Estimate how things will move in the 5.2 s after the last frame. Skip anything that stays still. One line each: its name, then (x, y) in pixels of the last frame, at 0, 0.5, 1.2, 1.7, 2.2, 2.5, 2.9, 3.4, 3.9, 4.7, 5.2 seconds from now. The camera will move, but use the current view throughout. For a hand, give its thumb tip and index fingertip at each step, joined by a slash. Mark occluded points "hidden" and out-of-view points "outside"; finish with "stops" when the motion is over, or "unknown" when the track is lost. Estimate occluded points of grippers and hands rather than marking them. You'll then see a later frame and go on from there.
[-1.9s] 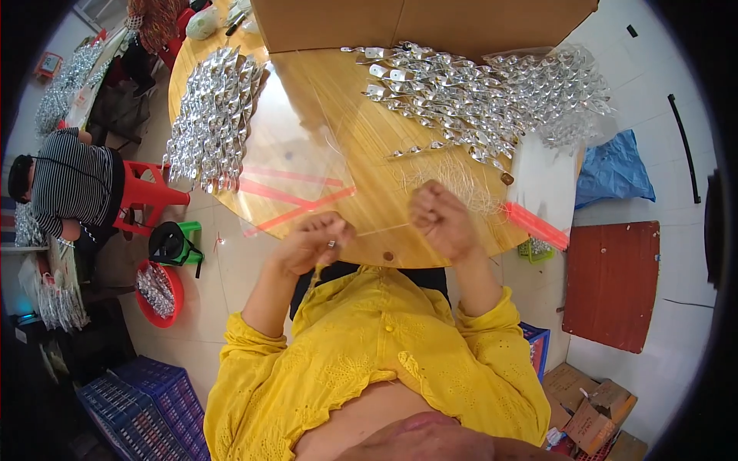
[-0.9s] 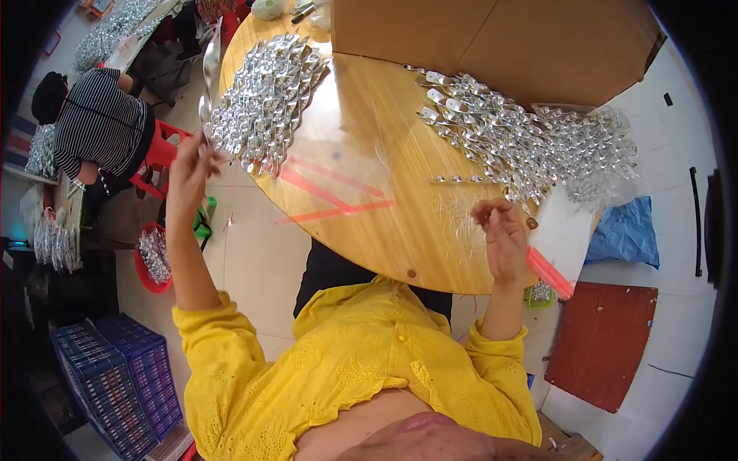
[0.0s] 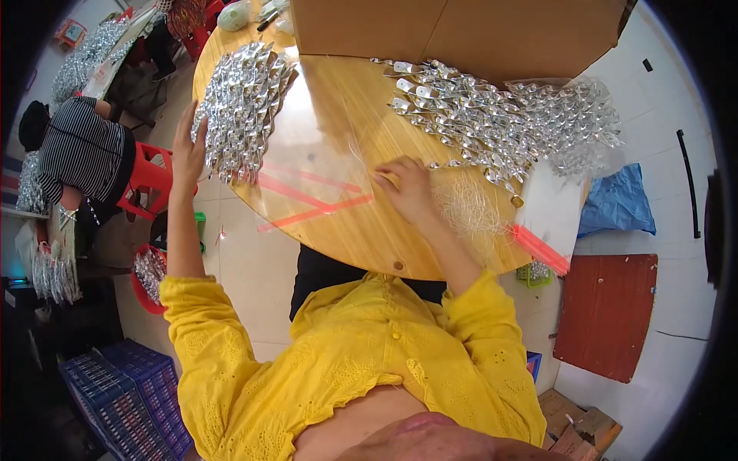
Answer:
silver twisted spiral rod: (464, 163) (464, 163) (477, 159) (480, 153) (449, 251) (428, 310) (405, 309) (398, 291) (395, 299) (369, 264) (353, 293)
thin clear string: (371, 171) (377, 140) (556, 247) (514, 231) (498, 220) (479, 231) (476, 234) (456, 212) (437, 223) (390, 236) (378, 248)
left hand: (207, 124)/(198, 106) (294, 204)/(298, 184) (439, 168)/(447, 158) (449, 126)/(445, 127) (388, 237)/(387, 233) (378, 307)/(383, 300) (359, 308)/(361, 312) (356, 293)/(358, 293) (359, 300)/(359, 293) (367, 236)/(386, 233) (356, 251)/(372, 258)
right hand: (380, 180)/(385, 173) (383, 141)/(385, 138) (587, 263)/(587, 253) (526, 233)/(523, 231) (505, 230)/(503, 226) (488, 238)/(488, 236) (484, 235)/(484, 234) (466, 220)/(465, 217) (438, 227)/(440, 224) (400, 244)/(403, 243) (387, 259)/(393, 259)

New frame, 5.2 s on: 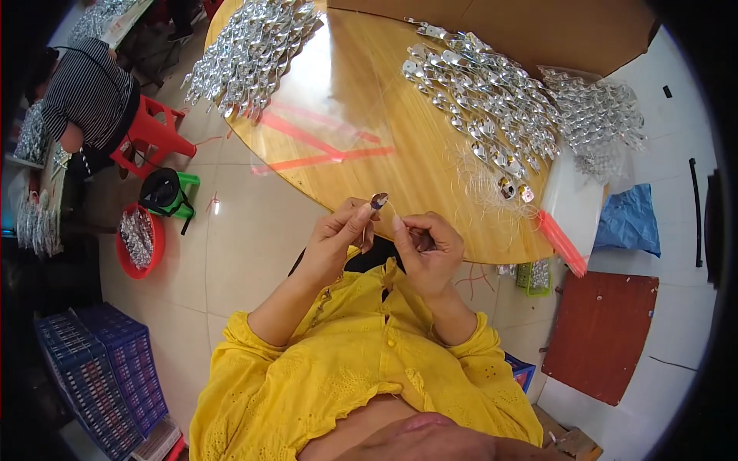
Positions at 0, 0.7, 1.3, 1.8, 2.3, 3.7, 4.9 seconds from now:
silver twisted spiral rod: (366, 240) (368, 247) (369, 251) (369, 248) (369, 250) (351, 228) (346, 241)
thin clear string: (391, 211) (388, 223) (394, 223) (387, 221) (395, 216) (410, 132) (425, 142)
left hand: (365, 210)/(382, 224) (372, 219)/(388, 231) (374, 220)/(389, 235) (379, 220)/(399, 216) (394, 206)/(405, 208) (405, 136)/(411, 144) (419, 153)/(427, 155)
right hand: (401, 225)/(408, 227) (393, 235)/(401, 235) (402, 237)/(408, 238) (398, 229)/(427, 178) (398, 227)/(422, 165) (426, 134)/(430, 129) (434, 149)/(434, 141)

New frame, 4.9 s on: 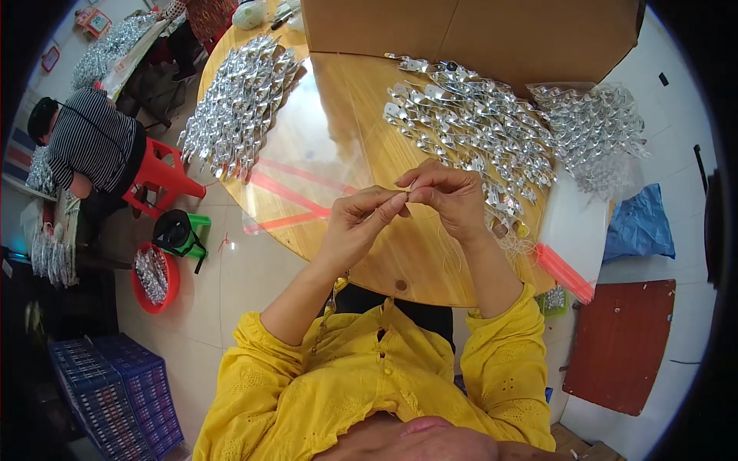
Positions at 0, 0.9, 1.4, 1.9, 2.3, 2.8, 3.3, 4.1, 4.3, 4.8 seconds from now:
silver twisted spiral rod: (334, 295) (332, 309) (333, 299) (332, 295) (331, 300) (325, 301) (313, 307) (364, 297) (356, 286) (174, 103)
thin clear string: (406, 192) (388, 203) (372, 199) (372, 216) (379, 204) (380, 204) (381, 207) (416, 213) (420, 213) hidden
left hand: (401, 204)/(410, 204) (385, 228)/(388, 205) (367, 212)/(377, 207) (367, 218)/(378, 222) (362, 212)/(371, 215) (352, 210)/(361, 212) (340, 226)/(347, 228) (386, 300)/(389, 289) (352, 315)/(360, 283) (171, 184)/(172, 156)
right hand: (415, 199)/(415, 190) (394, 226)/(418, 211) (390, 218)/(374, 201) (384, 221)/(370, 208) (399, 195)/(397, 194) (414, 183)/(403, 183) (424, 180)/(436, 186) (436, 169)/(443, 178) (453, 166)/(457, 176) (412, 190)/(417, 170)

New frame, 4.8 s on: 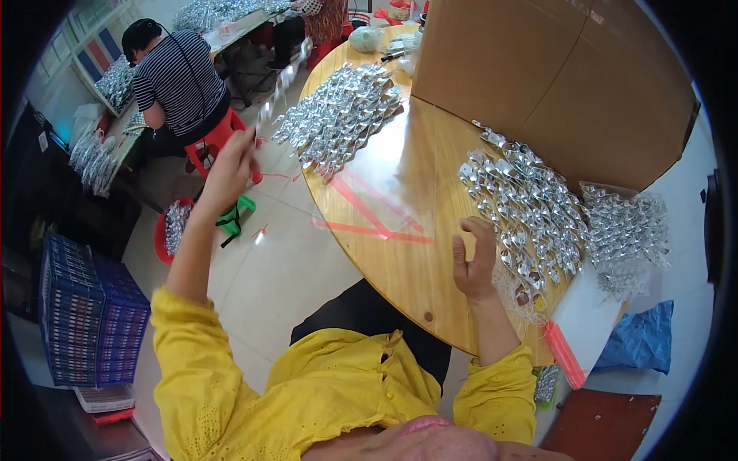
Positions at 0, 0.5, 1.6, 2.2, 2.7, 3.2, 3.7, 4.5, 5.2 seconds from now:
silver twisted spiral rod: (278, 92) (314, 91) hidden hidden hidden hidden hidden hidden hidden
silver twisted spiral rod: hidden hidden hidden hidden hidden hidden hidden (532, 252) (576, 193)
thin clear string: hidden hidden hidden (451, 246) (539, 254) (649, 263) (630, 404) (583, 428) (520, 412)
left hand: (250, 159)/(259, 136) (299, 104)/(301, 100) (379, 240)/(406, 222) (395, 238)/(405, 217) (396, 235)/(402, 218) (402, 237)/(411, 215) (510, 335)/(522, 332) (536, 261)/(535, 252) (609, 181)/(614, 171)
right hand: (455, 237)/(464, 221) (434, 238)/(436, 235) (511, 237)/(515, 232) (459, 248)/(466, 245) (669, 160)/(654, 147) (680, 259)/(667, 256) (649, 404)/(646, 392) (578, 439)/(576, 433) (519, 419)/(518, 416)

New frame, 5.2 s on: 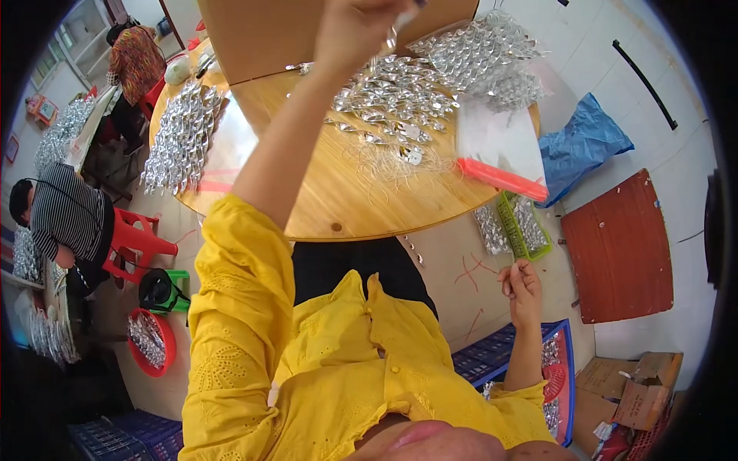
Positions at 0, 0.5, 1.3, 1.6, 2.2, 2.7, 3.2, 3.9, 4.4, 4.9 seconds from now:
silver twisted spiral rod: (391, 44) (209, 284) (310, 291) (311, 292) (314, 296) (309, 299) (292, 304) (302, 290) (308, 292) (311, 289)
thin clear string: (513, 260) (407, 223) (326, 249) (326, 248) (324, 252) (347, 250) (353, 223) (344, 209) (348, 213) (360, 199)
left hand: (410, 15)/(413, 7) (186, 251)/(189, 229) (310, 244)/(325, 241) (312, 246)/(327, 242) (319, 250)/(335, 250) (321, 241)/(333, 239) (307, 218)/(311, 221) (326, 208)/(331, 212) (342, 206)/(348, 206) (342, 224)/(350, 222)
right hand: (517, 267)/(514, 265) (421, 217)/(421, 206) (337, 259)/(339, 257) (335, 258)/(337, 256) (335, 263)/(339, 215) (364, 254)/(364, 249) (404, 210)/(406, 207) (363, 206)/(364, 201) (357, 210)/(359, 201) (377, 180)/(398, 167)

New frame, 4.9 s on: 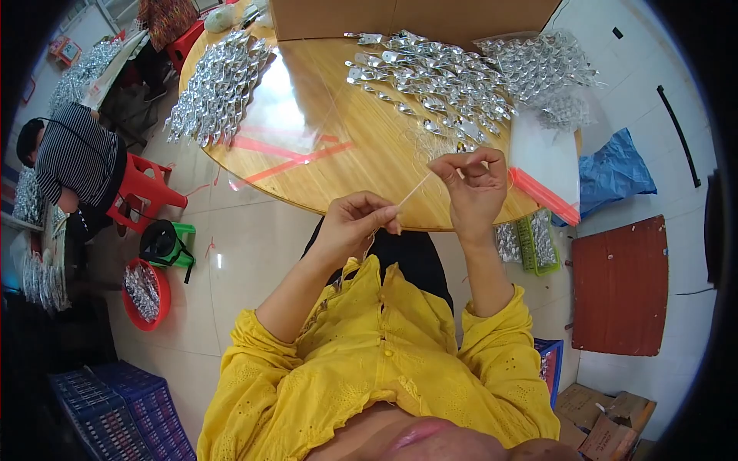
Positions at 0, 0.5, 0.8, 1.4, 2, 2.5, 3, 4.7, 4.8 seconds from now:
silver twisted spiral rod: (344, 274) (338, 285) (334, 284) (324, 296) (322, 301) (305, 284) (295, 268) hidden hidden
thin clear string: (414, 189) (398, 206) (389, 205) (387, 225) (396, 215) (379, 225) (365, 212) hidden hidden
left hand: (389, 211)/(395, 209) (389, 226)/(396, 209) (380, 219)/(389, 214) (384, 230)/(390, 245) (363, 226)/(375, 233) (313, 215)/(316, 230) (300, 219)/(305, 223) (428, 283)/(494, 289) (497, 316)/(543, 320)
right hand: (436, 173)/(461, 165) (398, 228)/(429, 223) (423, 217)/(413, 208) (397, 231)/(385, 217) (431, 206)/(421, 203) (458, 198)/(458, 190) (450, 164)/(453, 174) (502, 201)/(513, 183) (503, 207)/(514, 189)

